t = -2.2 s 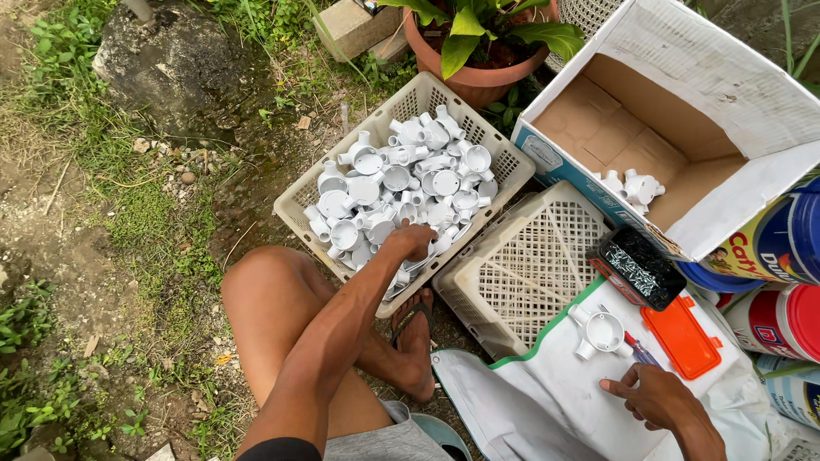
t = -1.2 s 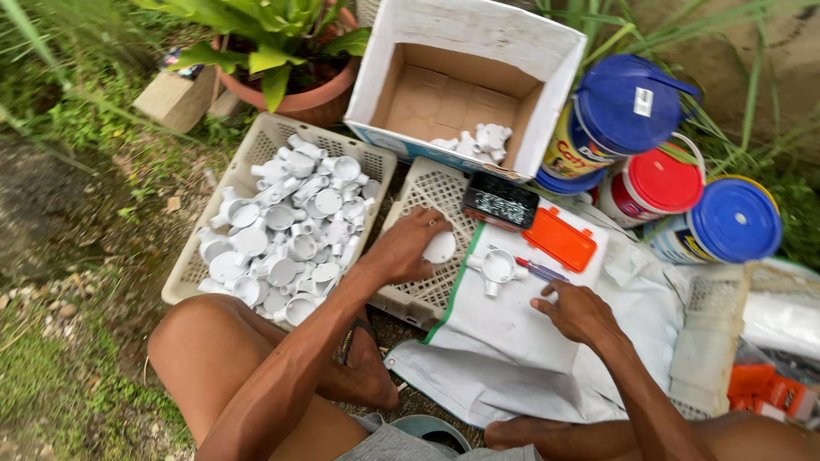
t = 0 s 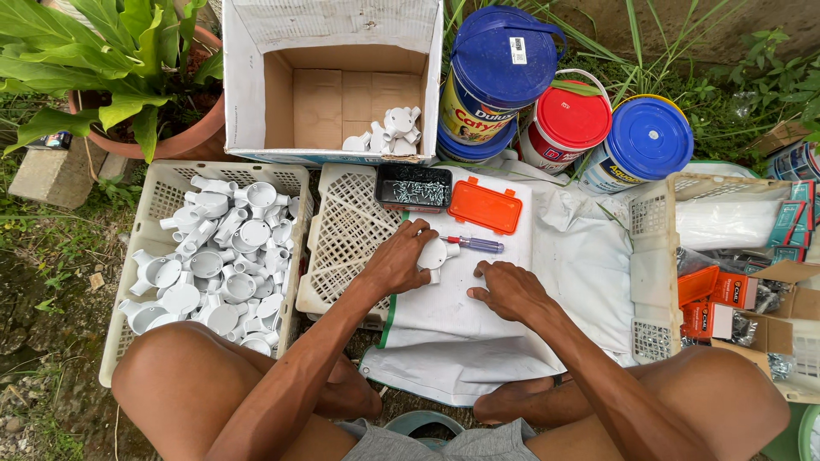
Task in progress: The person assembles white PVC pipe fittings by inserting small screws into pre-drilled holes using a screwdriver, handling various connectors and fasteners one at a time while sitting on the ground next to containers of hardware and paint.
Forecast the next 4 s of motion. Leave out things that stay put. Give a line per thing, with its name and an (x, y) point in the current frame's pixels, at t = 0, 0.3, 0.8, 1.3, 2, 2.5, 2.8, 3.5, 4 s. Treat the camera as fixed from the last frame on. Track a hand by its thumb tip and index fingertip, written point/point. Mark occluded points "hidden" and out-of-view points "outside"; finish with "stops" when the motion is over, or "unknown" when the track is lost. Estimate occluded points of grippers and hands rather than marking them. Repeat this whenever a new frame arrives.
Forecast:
white three-way PVC junction box: (436, 255) (436, 255) (435, 256) (448, 247) (447, 248) (450, 241) (465, 237) (483, 240) (481, 238)
round white PVC lid: (433, 254) (432, 254) (432, 254) (444, 248) (445, 248) (450, 241) (469, 237) (491, 239) (489, 238)
left hand: (423, 274)/(436, 237) (425, 273)/(434, 237) (427, 275)/(435, 237) (439, 270)/(443, 228) (443, 272)/(441, 230) (453, 264)/(447, 221) (472, 263)/(467, 213) (491, 266)/(488, 222) (488, 264)/(486, 219)
right hand: (477, 291)/(480, 276) (473, 290)/(476, 275) (466, 283)/(469, 268) (442, 258)/(443, 258) (448, 258)/(446, 253) (451, 250)/(445, 244) (470, 244)/(463, 238) (493, 249)/(483, 244) (489, 246)/(479, 240)

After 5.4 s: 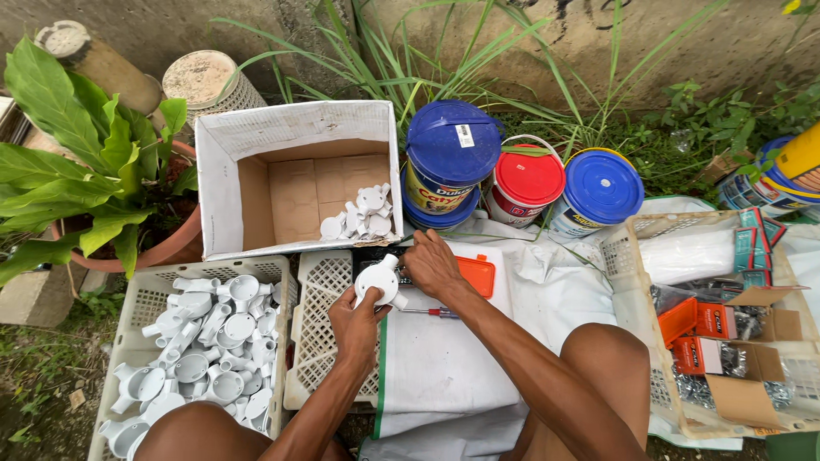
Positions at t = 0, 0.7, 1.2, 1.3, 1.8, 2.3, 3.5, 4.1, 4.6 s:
white three-way PVC junction box: (378, 283) (378, 287) (399, 290) (410, 292) (444, 310) (449, 310) (439, 309) (435, 312) (432, 309)
round white PVC lid: (377, 284) (377, 289) (399, 291) (411, 293) (450, 313) (456, 314) (447, 312) (444, 313) (440, 310)
small metal screw: hidden hidden (430, 275) (444, 285) (475, 325) (464, 322) (452, 319) (452, 317) (453, 297)
left hand: (384, 291)/(375, 281) (386, 292)/(377, 281) (409, 298)/(396, 280) (416, 299)/(403, 282) (451, 324)/(442, 302) (456, 327)/(448, 301) (449, 328)/(439, 300) (447, 324)/(437, 305) (442, 322)/(431, 304)
right hand: (403, 271)/(410, 270) (399, 259)/(407, 262) (436, 274)/(435, 268) (450, 282)/(449, 275) (476, 325)/(477, 320) (469, 320)/(468, 316) (458, 315)/(461, 316) (455, 312)/(461, 316) (465, 301)/(465, 302)

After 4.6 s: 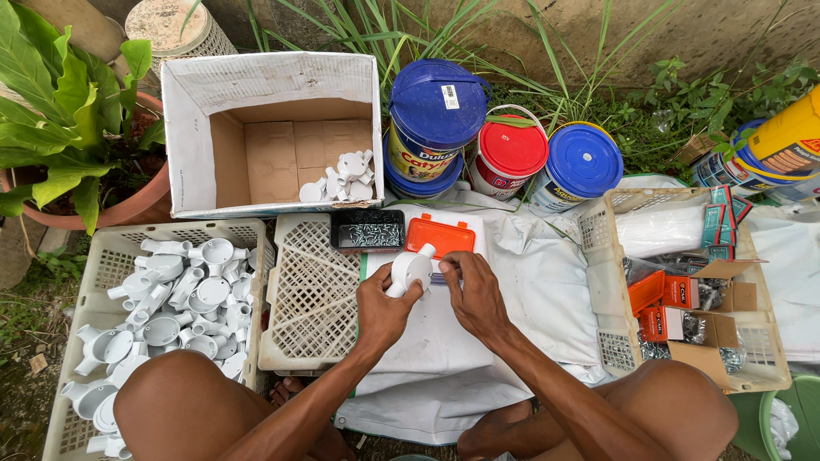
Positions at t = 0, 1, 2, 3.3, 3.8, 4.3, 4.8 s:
white three-way PVC junction box: (410, 271) (382, 256) (388, 258) stops
round white PVC lid: (418, 273) (391, 257) (398, 259) (396, 265) stops
screwdriver with purple and red handle: (437, 278) (455, 275) (454, 276) (447, 277) stops
small metal screw: (432, 260) (407, 255) (411, 261) stops
left hand: (419, 284)/(410, 267) (395, 268)/(383, 254) (401, 270)/(387, 255) (398, 276)/(385, 254) stops
right hand: (443, 263)/(444, 264) (463, 279)/(464, 274) (458, 282)/(461, 274) (451, 285)/(461, 278) (455, 292)/(463, 276) (453, 281)/(460, 306) (449, 286)/(456, 274)

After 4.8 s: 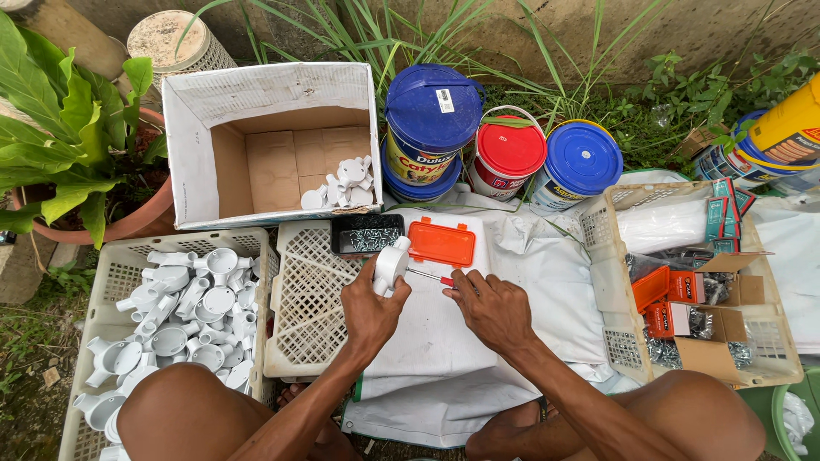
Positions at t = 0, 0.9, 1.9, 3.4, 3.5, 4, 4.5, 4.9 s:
right hand: (449, 288)/(455, 275) (444, 289)/(449, 275) (447, 290)/(452, 275) (453, 286)/(440, 288) (446, 290)/(447, 285) (449, 293)/(437, 280) (455, 290)/(446, 283) (449, 287)/(438, 273)

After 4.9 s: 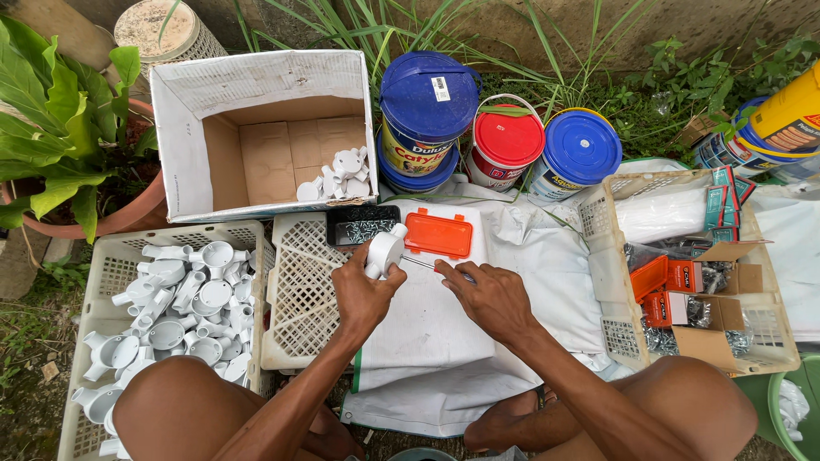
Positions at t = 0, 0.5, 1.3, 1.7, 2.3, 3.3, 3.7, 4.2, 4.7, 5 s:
white three-way PVC junction box: (384, 252) (388, 258) (384, 252) (387, 255) (390, 259) (404, 272) (400, 283) (391, 295) (379, 296) (381, 295)
round white PVC lid: (393, 255) (397, 260) (393, 255) (396, 257) (399, 263) (404, 271) (401, 282) (391, 294) (380, 295) (381, 294)
left hand: (394, 269)/(378, 243) (396, 275)/(382, 246) (392, 270)/(378, 245) (396, 272)/(380, 245) (398, 277)/(384, 248) (404, 280)/(398, 260) (399, 290)/(396, 271) (388, 301)/(387, 285) (377, 299)/(376, 284) (378, 299)/(376, 283)
right hand: (447, 278)/(436, 264) (447, 285)/(437, 276) (448, 281)/(435, 270) (447, 281)/(438, 273) (452, 283)/(443, 277) (446, 289)/(437, 275) (436, 285)/(433, 266) (385, 226)/(382, 225) (385, 231)/(394, 231) (378, 229)/(379, 230)

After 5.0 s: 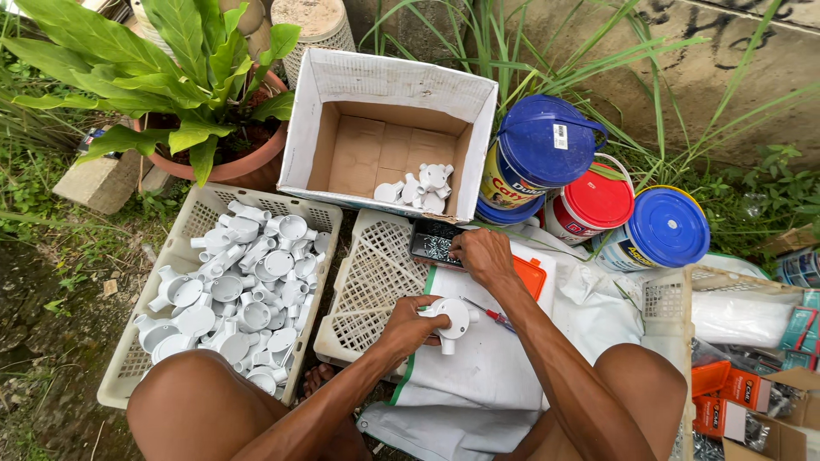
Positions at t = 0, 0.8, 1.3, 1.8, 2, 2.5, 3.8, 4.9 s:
white three-way PVC junction box: (450, 319) (490, 308) (496, 310) (496, 309) (495, 308) (490, 306) (487, 302) (482, 293)
round white PVC lid: (450, 318) (496, 312) (504, 315) (505, 315) (503, 314) (498, 311) (495, 306) (487, 294)
small metal screw: hidden (507, 299) (510, 315) (509, 316) (508, 315) (506, 313) (499, 304) (496, 307)
left hand: (448, 322)/(445, 304) (493, 323)/(487, 298) (509, 328)/(499, 302) (506, 328)/(499, 298) (505, 326)/(498, 296) (499, 324)/(489, 296) (497, 317)/(484, 288) (488, 296)/(478, 276)
right hand: (457, 252)/(458, 253) (511, 304)/(510, 296) (511, 316)/(510, 306) (512, 319)/(515, 303) (511, 317)/(513, 308) (509, 312)/(510, 306) (503, 306)/(502, 303) (518, 334)/(517, 322)

